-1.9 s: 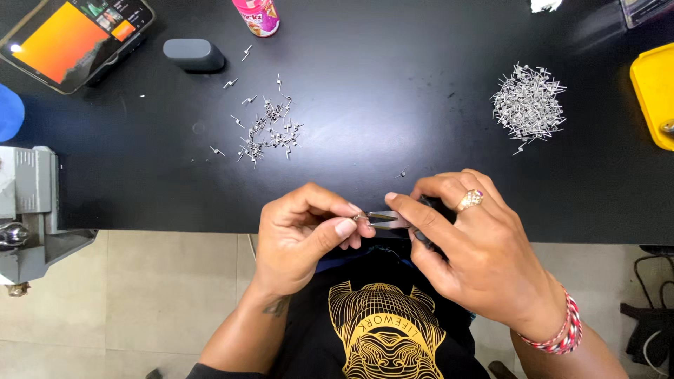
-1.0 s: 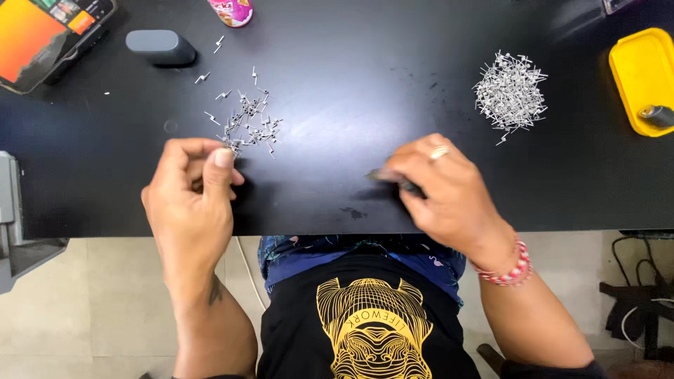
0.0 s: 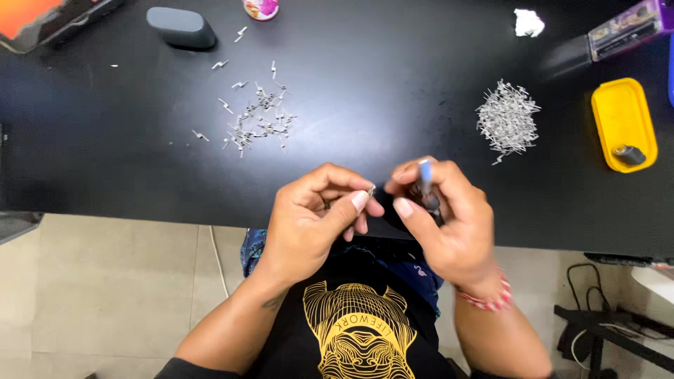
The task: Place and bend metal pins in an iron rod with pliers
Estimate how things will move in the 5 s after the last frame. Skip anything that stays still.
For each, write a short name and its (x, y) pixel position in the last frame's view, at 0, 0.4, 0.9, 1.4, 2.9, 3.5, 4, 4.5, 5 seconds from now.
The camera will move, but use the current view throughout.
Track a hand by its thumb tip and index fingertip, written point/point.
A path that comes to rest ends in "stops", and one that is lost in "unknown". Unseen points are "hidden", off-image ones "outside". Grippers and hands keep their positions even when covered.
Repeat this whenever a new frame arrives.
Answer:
black-handled pliers: (425, 185) (400, 204) (401, 203) (400, 206) (400, 219) (397, 218) (445, 218) (528, 154) (473, 166)
iron rod with taped handle: (339, 211) (338, 222) (342, 218) (336, 212) (349, 232) (330, 223) (293, 221) (230, 173) (329, 186)
heap of metal pins: (508, 118) (508, 118) (508, 118) (508, 118) (508, 118) (508, 118) (508, 118) (519, 119) (479, 124)
small coiled metal pin: (372, 191) (362, 185) (366, 187) (365, 189) (365, 208) (364, 215) hidden hidden hidden
left hand: (363, 196)/(369, 192) (353, 191)/(359, 189) (366, 205)/(382, 181) (356, 199)/(354, 188) (355, 215)/(356, 210) (354, 216)/(353, 211) (328, 222)/(329, 220) (222, 131)/(230, 141) (344, 187)/(351, 172)
right hand: (398, 199)/(402, 184) (407, 206)/(383, 184) (406, 209)/(381, 190) (406, 215)/(386, 191) (400, 224)/(387, 203) (402, 219)/(385, 196) (447, 223)/(431, 212) (529, 178)/(530, 155) (479, 186)/(471, 163)

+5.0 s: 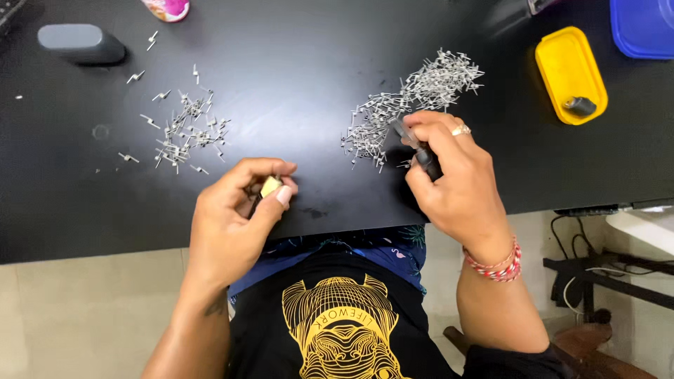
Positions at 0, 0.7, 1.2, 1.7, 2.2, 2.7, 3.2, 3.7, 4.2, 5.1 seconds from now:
black-handled pliers: (415, 145) (424, 183) (427, 171) (401, 186) (352, 200) (341, 198) (340, 203) (341, 207) (341, 210) (333, 212)
iron rod with taped handle: (269, 191) (263, 186) (331, 212) (325, 218) (277, 223) (281, 221) (273, 210) (269, 225) (283, 229) (233, 226)
small coiled metal pin: hidden hidden (373, 189) (354, 199) (293, 183) (301, 183) (296, 188) (301, 194) (297, 203) (221, 174)
left hand: (284, 189)/(291, 171) (269, 183)/(271, 167) (351, 207)/(356, 195) (346, 208)/(344, 201) (282, 189)/(288, 186) (297, 206)/(315, 170) (303, 200)/(288, 185) (299, 209)/(290, 203) (287, 209)/(294, 203) (269, 216)/(267, 212)
right hand: (425, 164)/(412, 142) (424, 178)/(414, 175) (384, 191)/(404, 176) (364, 200)/(380, 194) (353, 207)/(332, 182) (345, 204)/(328, 182) (346, 214)/(325, 190) (352, 217)/(326, 196) (354, 219)/(328, 195) (347, 223)/(322, 196)

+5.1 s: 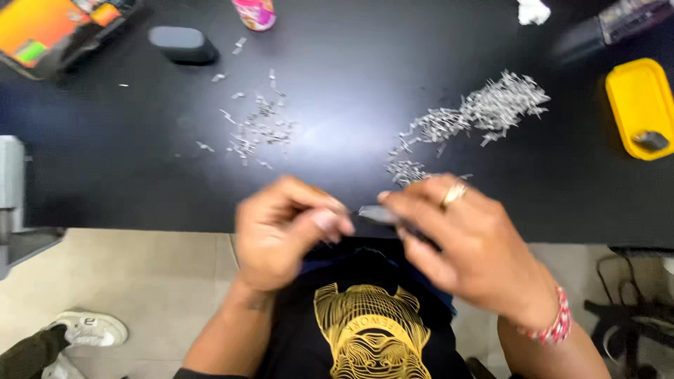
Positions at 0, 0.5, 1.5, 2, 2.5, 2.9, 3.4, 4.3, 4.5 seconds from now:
black-handled pliers: (392, 218) (486, 185) (458, 198) (421, 217) (408, 222) (416, 212) (414, 220) (412, 223) (408, 228)
iron rod with taped handle: (300, 219) (243, 183) (381, 226) (355, 223) (347, 219) (348, 220) (354, 218) (348, 225) (345, 232)
small coiled metal pin: (292, 170) (255, 150) hidden hidden hidden hidden hidden hidden hidden
small coiled metal pin: hidden hidden (411, 214) (374, 198) (375, 203) (373, 201) (377, 205) (374, 206) (373, 214)
left hand: (334, 214)/(330, 210) (251, 158)/(248, 149) (399, 219)/(403, 210) (365, 202)/(371, 198) (367, 207)/(371, 204) (365, 206)/(369, 205) (377, 221)/(385, 201) (372, 220)/(367, 208) (366, 211)/(369, 215)
right hand: (404, 229)/(383, 201) (489, 191)/(476, 182) (423, 215)/(437, 204) (414, 231)/(399, 207) (405, 233)/(396, 213) (422, 214)/(407, 200) (420, 230)/(406, 212) (413, 234)/(401, 215) (412, 240)/(398, 220)

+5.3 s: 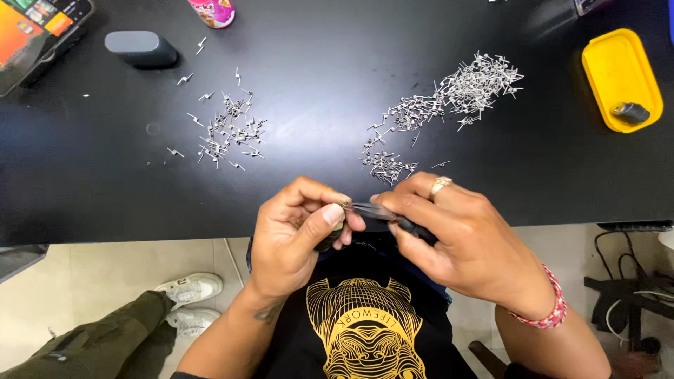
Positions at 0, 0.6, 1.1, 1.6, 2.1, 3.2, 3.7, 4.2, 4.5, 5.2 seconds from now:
black-handled pliers: (389, 216) (378, 221) (448, 193) (442, 174) (421, 192) (376, 206) (365, 219) (370, 223) (406, 203) (408, 173)
iron rod with taped handle: (331, 232) (307, 230) (239, 231) (220, 187) (345, 224) (314, 207) (308, 228) (314, 242) (278, 224) (243, 200)
small coiled metal pin: (347, 205) (341, 220) hidden hidden hidden hidden hidden hidden hidden hidden
small coiled metal pin: hidden hidden hidden hidden (379, 208) (335, 189) (331, 207) (332, 215) (293, 189) hidden
left hand: (340, 212)/(343, 205) (335, 226)/(334, 221) (278, 223)/(286, 225) (228, 171)/(221, 157) (370, 216)/(372, 208) (334, 202)/(339, 184) (320, 200)/(325, 207) (326, 229)/(313, 227) (289, 199)/(290, 190) (263, 180)/(265, 156)
right hand: (393, 226)/(378, 203) (387, 225)/(367, 204) (443, 196)/(439, 187) (457, 172)/(436, 168) (389, 208)/(404, 201) (383, 214)/(364, 192) (378, 229)/(352, 211) (378, 230)/(357, 214) (403, 212)/(391, 197) (427, 173)/(406, 171)

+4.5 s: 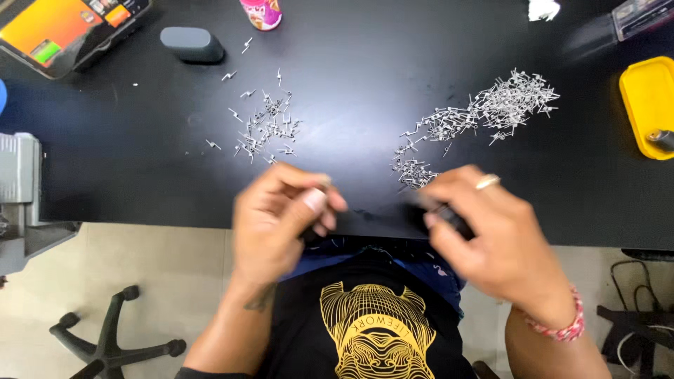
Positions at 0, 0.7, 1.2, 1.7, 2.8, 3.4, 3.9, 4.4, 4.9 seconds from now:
black-handled pliers: (436, 208) (437, 180) (440, 169) (465, 172) (407, 202) (414, 212) (417, 202) (406, 213) (501, 165)
iron rod with taped handle: (310, 219) (277, 194) (362, 208) (389, 208) (344, 205) (358, 227) (346, 213) (320, 209) (228, 166)
small coiled metal pin: hidden hidden hidden (424, 192) (373, 185) (379, 198) (369, 194) (365, 203) hidden
left hand: (322, 195)/(323, 187) (297, 175)/(300, 152) (388, 201)/(401, 187) (410, 201)/(414, 194) (367, 182)/(367, 192) (373, 212)/(364, 210) (366, 202)/(365, 197) (353, 206)/(351, 200) (217, 125)/(230, 140)
right hand: (432, 218)/(421, 201) (455, 181)/(435, 178) (454, 174)/(439, 164) (431, 189)/(444, 177) (415, 212)/(397, 192) (423, 217)/(402, 200) (424, 206)/(405, 185) (414, 220)/(397, 203) (511, 181)/(497, 157)

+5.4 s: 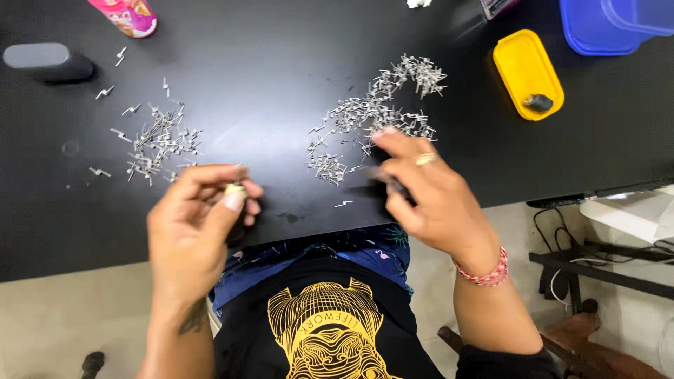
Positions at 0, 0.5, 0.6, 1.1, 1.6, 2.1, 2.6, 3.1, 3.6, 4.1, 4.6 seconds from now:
black-handled pliers: (390, 180) (357, 219) (341, 216) (390, 222) (355, 212) (346, 222) (351, 225) (348, 240) (346, 239) (352, 188) (375, 196)
iron rod with taped handle: (235, 198) (245, 204) (248, 211) (304, 258) (287, 232) (293, 249) (285, 235) (275, 242) (288, 265) (156, 230) (295, 243)
small coiled metal pin: (343, 203) (343, 216) (343, 219) (343, 234) (305, 199) (316, 208) (311, 207) (311, 223) (309, 228) hidden hidden
left hand: (239, 194)/(241, 177) (251, 197)/(257, 182) (257, 201)/(264, 186) (330, 248)/(333, 244) (293, 208)/(301, 200) (301, 221)/(309, 214) (309, 225)/(309, 205) (305, 232)/(304, 225) (303, 242)/(301, 236) (171, 205)/(134, 152) (324, 232)/(327, 223)
right hand: (397, 183)/(382, 182) (364, 210)/(348, 213) (351, 213)/(338, 209) (348, 239)/(368, 229) (347, 220)/(339, 202) (354, 225)/(332, 209) (359, 238)/(341, 216) (358, 249)/(334, 233) (355, 247)/(333, 226) (371, 184)/(350, 185) (341, 215)/(354, 201)

